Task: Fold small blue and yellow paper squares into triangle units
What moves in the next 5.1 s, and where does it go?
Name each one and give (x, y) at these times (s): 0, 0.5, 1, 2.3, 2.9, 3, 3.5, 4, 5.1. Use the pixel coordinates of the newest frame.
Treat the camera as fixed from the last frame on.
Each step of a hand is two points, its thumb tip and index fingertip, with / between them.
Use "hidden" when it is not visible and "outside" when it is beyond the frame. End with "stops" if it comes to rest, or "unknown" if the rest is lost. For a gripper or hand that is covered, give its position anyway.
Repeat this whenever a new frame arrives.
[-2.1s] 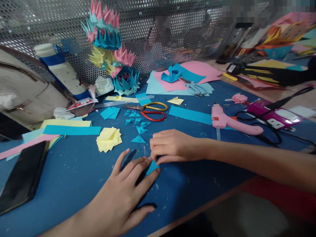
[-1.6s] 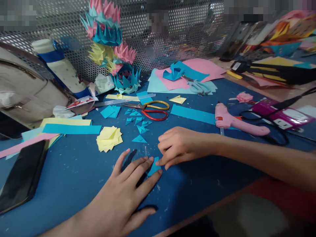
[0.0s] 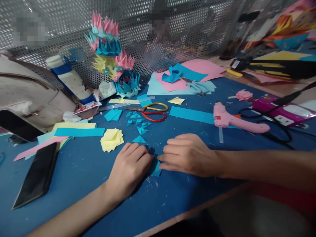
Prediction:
left hand: (153, 157)/(151, 162) (150, 153)/(150, 158) (150, 157)/(151, 161) (154, 176)/(155, 162) (148, 177)/(152, 164) (149, 178)/(150, 168) (146, 175)/(148, 171) (140, 159)/(146, 160) outside/(163, 174)
right hand: (159, 166)/(164, 159) (158, 157)/(161, 154) (157, 160)/(162, 160) (157, 160)/(159, 157) (155, 162)/(159, 158) (155, 162)/(158, 159) (155, 159)/(158, 156) (151, 158)/(149, 152) (155, 154)/(157, 154)

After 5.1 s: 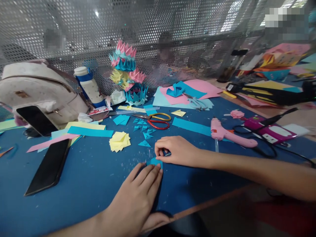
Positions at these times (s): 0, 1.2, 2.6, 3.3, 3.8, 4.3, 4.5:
left hand: (175, 228)/(165, 174) (157, 196)/(162, 169) (159, 180)/(162, 170) (155, 187)/(160, 170) (156, 189)/(159, 171) (160, 187)/(161, 170) (160, 189)/(160, 170)
right hand: (158, 157)/(160, 157) (161, 161)/(167, 160) (155, 161)/(156, 158) stops

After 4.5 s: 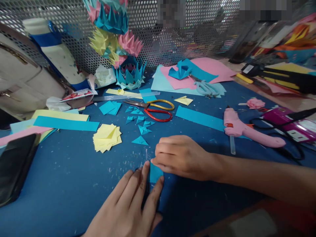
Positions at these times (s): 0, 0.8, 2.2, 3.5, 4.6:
small blue folded paper: (156, 172) (156, 172) (156, 174) (160, 182) (150, 173)
left hand: (160, 209)/(160, 178) (158, 209)/(160, 181) (155, 206)/(160, 182) (149, 195)/(153, 185) (150, 219)/(161, 185)
right hand: (155, 163)/(157, 164) (162, 169)/(160, 164) (163, 175)/(161, 169) (157, 168)/(157, 164) (154, 175)/(157, 172)

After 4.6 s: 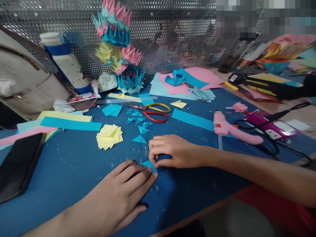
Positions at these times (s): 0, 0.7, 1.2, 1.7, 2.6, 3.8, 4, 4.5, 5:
small blue folded paper: (150, 166) (150, 166) (150, 165) (149, 165) (148, 168) (150, 173) (150, 173) (150, 166) (154, 170)
left hand: (149, 204)/(159, 176) (152, 207)/(160, 175) (150, 205)/(160, 175) (150, 205)/(160, 177) (149, 199)/(158, 175) (145, 166)/(141, 165) (144, 165)/(142, 165) (146, 166)/(145, 164) (149, 167)/(153, 170)
right hand: (153, 167)/(156, 165) (152, 167)/(153, 162) (159, 165)/(158, 164) (150, 167)/(149, 163) (150, 161)/(150, 158) (150, 167)/(152, 162) (151, 167)/(153, 163) (153, 162)/(157, 162) (160, 166)/(156, 166)

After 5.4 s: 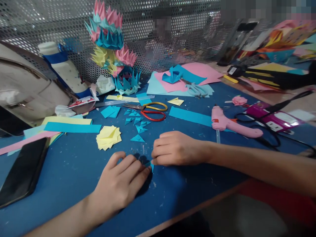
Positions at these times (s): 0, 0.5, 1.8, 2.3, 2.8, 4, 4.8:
left hand: (145, 171)/(150, 169) (147, 171)/(150, 171) (152, 199)/(158, 179) (149, 190)/(159, 176) (141, 160)/(146, 160) (143, 169)/(141, 178) (144, 163)/(143, 170)
right hand: (155, 159)/(156, 162) (154, 159)/(159, 161) (154, 180)/(142, 168) (157, 164)/(154, 162) (153, 166)/(152, 159) (151, 166)/(156, 165) (149, 163)/(152, 163)

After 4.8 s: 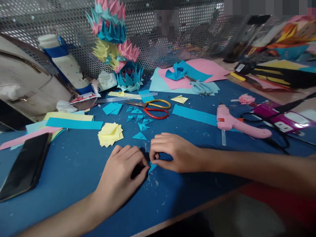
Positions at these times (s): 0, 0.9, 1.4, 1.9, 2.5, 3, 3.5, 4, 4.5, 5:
small blue folded paper: (152, 167) (149, 164) (148, 164) (151, 166) (143, 156) (136, 145) (141, 150) (142, 154) (143, 156) (144, 157)
left hand: (146, 161)/(145, 168) (147, 166)/(143, 176) (148, 178)/(148, 175) (149, 170)/(144, 169) (142, 156)/(139, 159) (135, 150)/(133, 155) (139, 149)/(138, 158) (139, 153)/(136, 163) (141, 159)/(129, 172) (141, 159)/(128, 172)
right hand: (152, 161)/(155, 162) (154, 162)/(159, 163) (157, 168)/(161, 165) (154, 160)/(157, 162) (145, 159)/(146, 154) (139, 152)/(142, 149) (140, 154)/(142, 146) (144, 155)/(150, 158) (144, 158)/(157, 158) (145, 159)/(161, 158)

